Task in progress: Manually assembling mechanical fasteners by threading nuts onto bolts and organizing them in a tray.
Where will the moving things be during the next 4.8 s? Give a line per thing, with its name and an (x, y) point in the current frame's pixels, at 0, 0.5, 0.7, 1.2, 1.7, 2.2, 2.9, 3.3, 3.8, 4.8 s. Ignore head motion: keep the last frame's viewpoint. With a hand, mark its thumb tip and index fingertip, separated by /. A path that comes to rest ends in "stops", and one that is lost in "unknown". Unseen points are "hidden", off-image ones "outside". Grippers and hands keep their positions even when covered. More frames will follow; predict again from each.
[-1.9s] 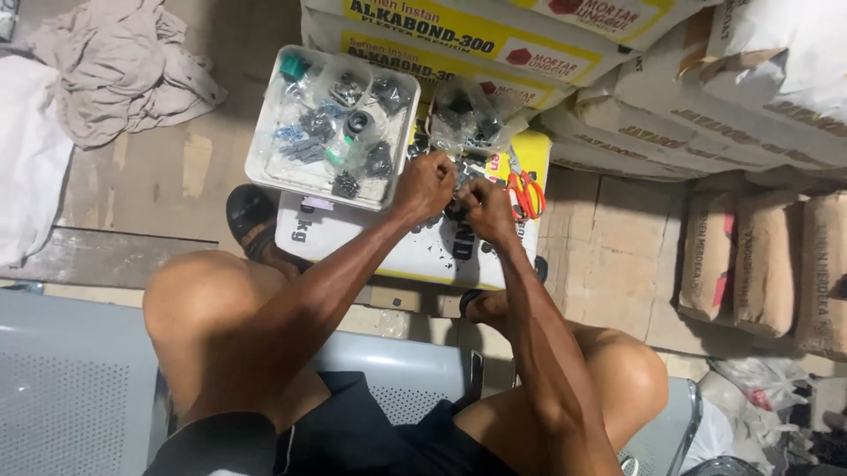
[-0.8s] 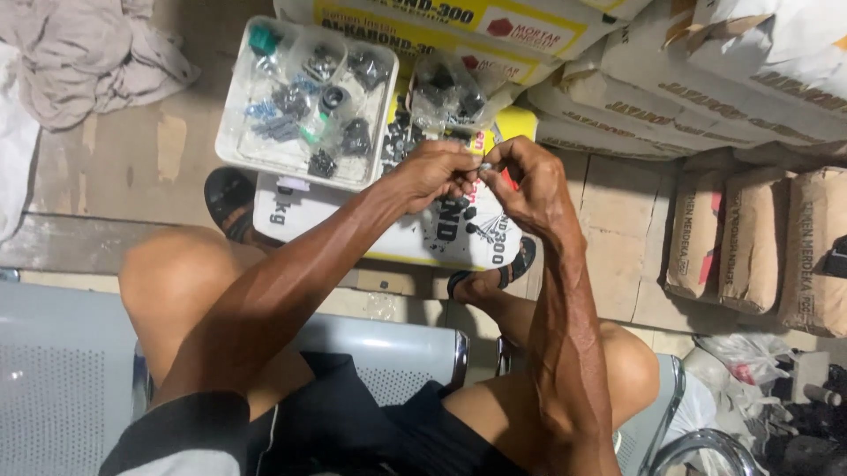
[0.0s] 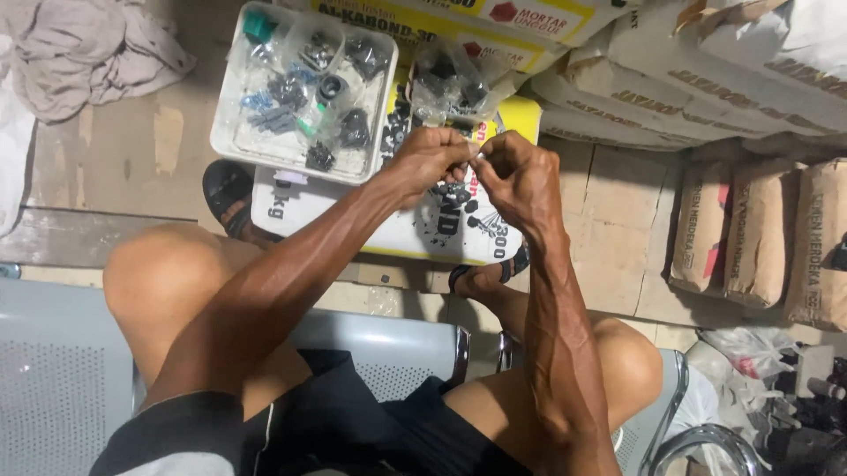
small silver bolt: hidden hidden hidden hidden hidden (447, 166) (468, 164) (484, 167) hidden hidden
left hand: (474, 147)/(469, 156) (431, 129)/(429, 140) (419, 119)/(421, 126) (448, 156)/(450, 160) (422, 105)/(428, 117) (425, 140)/(426, 143) (462, 157)/(461, 161) (477, 163)/(478, 158) (434, 175)/(438, 179) (437, 143)/(445, 131)
right hand: (478, 164)/(484, 158) (503, 158)/(507, 153) (449, 175)/(452, 167) (473, 175)/(474, 180) (413, 163)/(418, 151) (445, 171)/(444, 156) (464, 177)/(473, 170) (479, 172)/(487, 159) (471, 209)/(475, 200) (453, 147)/(455, 138)

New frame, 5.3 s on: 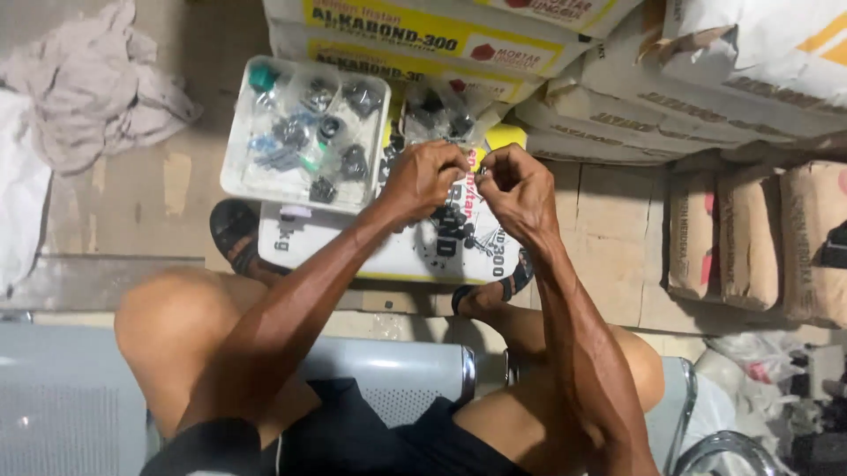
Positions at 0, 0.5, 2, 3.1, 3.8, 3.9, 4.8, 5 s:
small silver bolt: hidden hidden hidden (479, 200) (458, 203) (460, 194) hidden hidden
left hand: (458, 170)/(465, 173) (459, 172)/(467, 175) (420, 210)/(421, 211) (447, 196)/(448, 188) (441, 187)/(438, 182) (442, 175)/(444, 170) (418, 167)/(416, 169) (408, 232)/(408, 233)
right hand: (482, 178)/(482, 167) (476, 177)/(479, 162) (455, 208)/(454, 202) (480, 211)/(476, 196) (464, 215)/(459, 198) (469, 204)/(464, 185) (417, 203)/(415, 198) (434, 211)/(433, 209)

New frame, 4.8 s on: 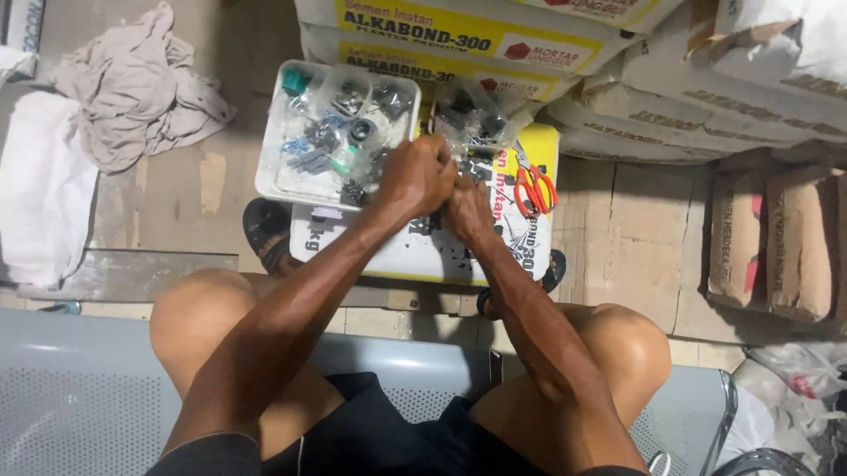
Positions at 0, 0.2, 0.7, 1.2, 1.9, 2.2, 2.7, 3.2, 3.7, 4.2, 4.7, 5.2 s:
small silver bolt: hidden hidden hidden hidden hidden hidden hidden hidden hidden (525, 188) (490, 183) (504, 161)
left hand: (452, 172)/(450, 174) (438, 236)/(438, 236) (444, 228)/(443, 226) (478, 193)/(483, 187) (478, 188)/(483, 182) (476, 175)/(481, 171) (455, 173)/(451, 168) (457, 188)/(457, 187) (476, 253)/(481, 248) (488, 189)/(491, 182) (479, 173)/(479, 168) (483, 162)/(488, 158)
right hand: (447, 205)/(445, 200) (464, 214)/(464, 212) (476, 219)/(476, 220) (492, 204)/(487, 203) (497, 205)/(492, 204) (493, 193)/(495, 180) (443, 199)/(448, 193) (505, 215)/(511, 217) (517, 216)/(517, 216) (530, 194)/(522, 194) (499, 193)/(491, 191) (497, 177)/(509, 142)

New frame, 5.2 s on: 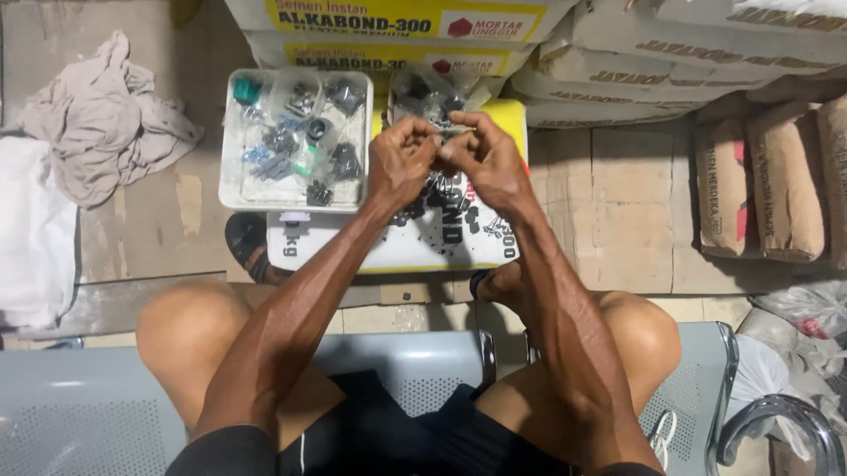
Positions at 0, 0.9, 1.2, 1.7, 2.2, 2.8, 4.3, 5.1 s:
small silver bolt: hidden hidden hidden (444, 166) (437, 148) (433, 146) hidden hidden
left hand: (430, 138)/(434, 133) (406, 195)/(405, 202) (424, 219)/(425, 214) (422, 203)/(423, 208) (422, 133)/(422, 127) (416, 130)/(414, 126) (404, 165)/(410, 170) (433, 204)/(434, 205)
right hand: (442, 151)/(450, 114) (430, 185)/(434, 179) (433, 195)/(436, 188) (448, 169)/(439, 157) (446, 163)/(441, 147) (441, 151)/(437, 137) (418, 188)/(420, 183) (449, 173)/(448, 172)

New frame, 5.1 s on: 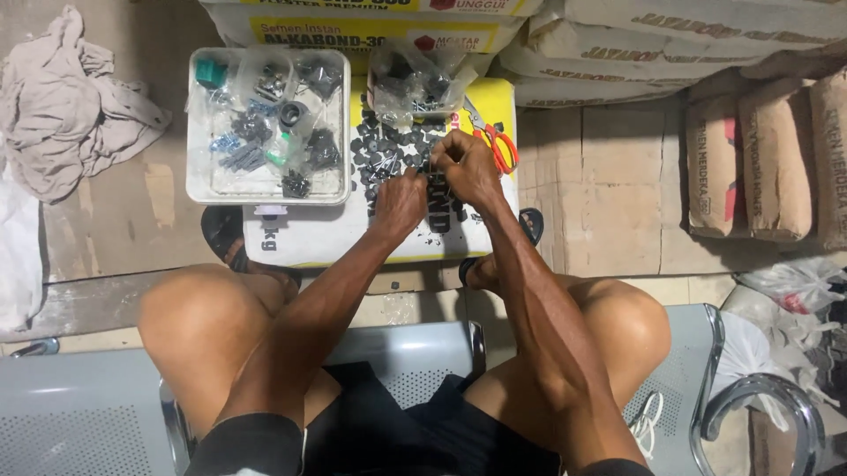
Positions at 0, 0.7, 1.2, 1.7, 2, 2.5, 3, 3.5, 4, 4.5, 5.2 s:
left hand: (419, 190)/(420, 192) (401, 141)/(398, 131) (398, 146)/(404, 136) (413, 151)/(420, 141) (418, 215)/(416, 215) (422, 198)/(422, 198) (401, 144)/(395, 136) (409, 125)/(410, 120) (403, 121)/(402, 116) (413, 147)/(421, 143) (414, 211)/(412, 210)
right hand: (434, 158)/(433, 157) (432, 158)/(420, 148) (424, 158)/(415, 152) (421, 137)/(420, 131) (408, 174)/(410, 171) (451, 201)/(445, 197) (439, 154)/(436, 145) (432, 154)/(426, 144) (427, 154)/(422, 137) (425, 152)/(421, 139) (408, 174)/(405, 169)

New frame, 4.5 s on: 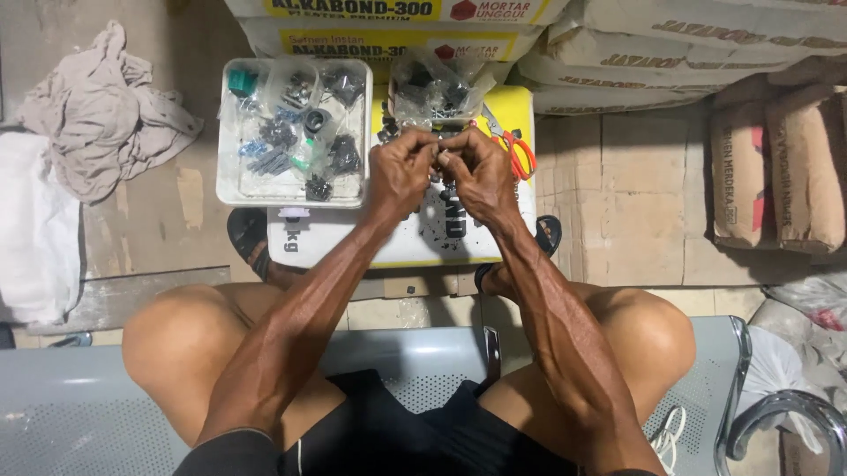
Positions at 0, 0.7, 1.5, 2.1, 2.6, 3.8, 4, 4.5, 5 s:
small silver bolt: hidden hidden hidden (478, 153) (443, 167) hidden hidden hidden hidden
small black washer nut: hidden hidden hidden (458, 166) (441, 157) hidden hidden hidden hidden
left hand: (432, 150)/(440, 146) (431, 214)/(430, 213) (454, 210)/(455, 210) (452, 167)/(452, 161) (429, 164)/(435, 155) (427, 218)/(424, 220) (441, 223)/(438, 226) (460, 211)/(463, 209) (460, 204)/(470, 197)
right hand: (443, 154)/(440, 142) (426, 178)/(423, 173) (476, 169)/(477, 166) (486, 156)/(478, 152) (453, 175)/(448, 174) (461, 160)/(460, 150) (501, 199)/(492, 196) (493, 220)/(482, 211) (492, 178)/(483, 171)

